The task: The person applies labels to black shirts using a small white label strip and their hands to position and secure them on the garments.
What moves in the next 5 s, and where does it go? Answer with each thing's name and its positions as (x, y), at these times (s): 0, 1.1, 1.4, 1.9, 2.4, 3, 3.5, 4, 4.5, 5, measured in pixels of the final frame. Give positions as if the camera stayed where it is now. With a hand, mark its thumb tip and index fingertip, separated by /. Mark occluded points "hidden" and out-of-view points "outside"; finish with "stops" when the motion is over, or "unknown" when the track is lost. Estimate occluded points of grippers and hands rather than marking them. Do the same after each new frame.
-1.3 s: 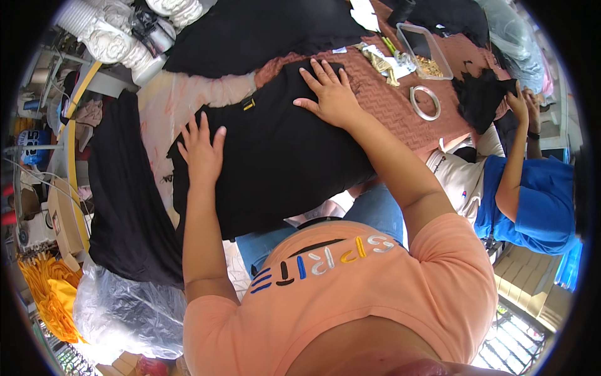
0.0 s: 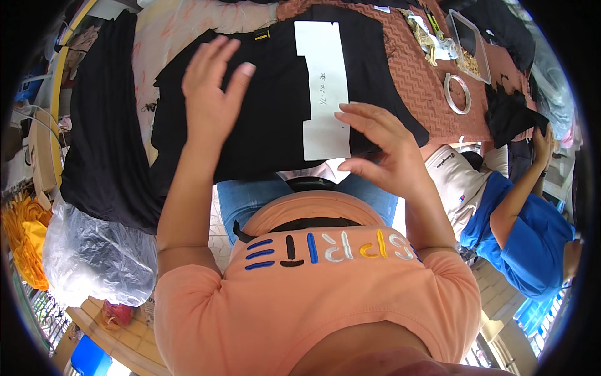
white notched paper template: (324, 89) (312, 73) stops
left hand: (249, 73)/(236, 47) (316, 148)/(310, 116) (313, 147)/(308, 115) stops
right hand: (345, 155)/(344, 115) (321, 73)/(324, 50) unknown

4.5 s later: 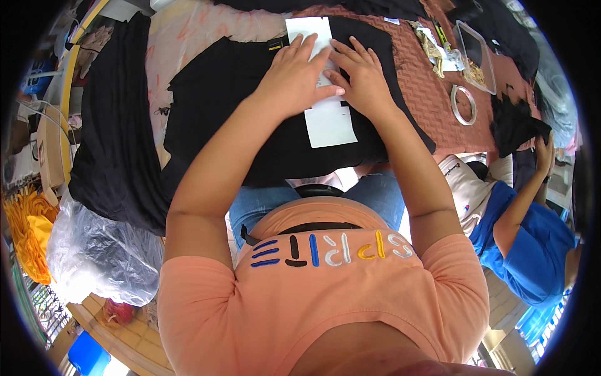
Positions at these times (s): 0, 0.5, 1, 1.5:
left hand: (333, 92)/(325, 48) (327, 88)/(325, 39) (327, 149)/(316, 99) (317, 149)/(312, 111)

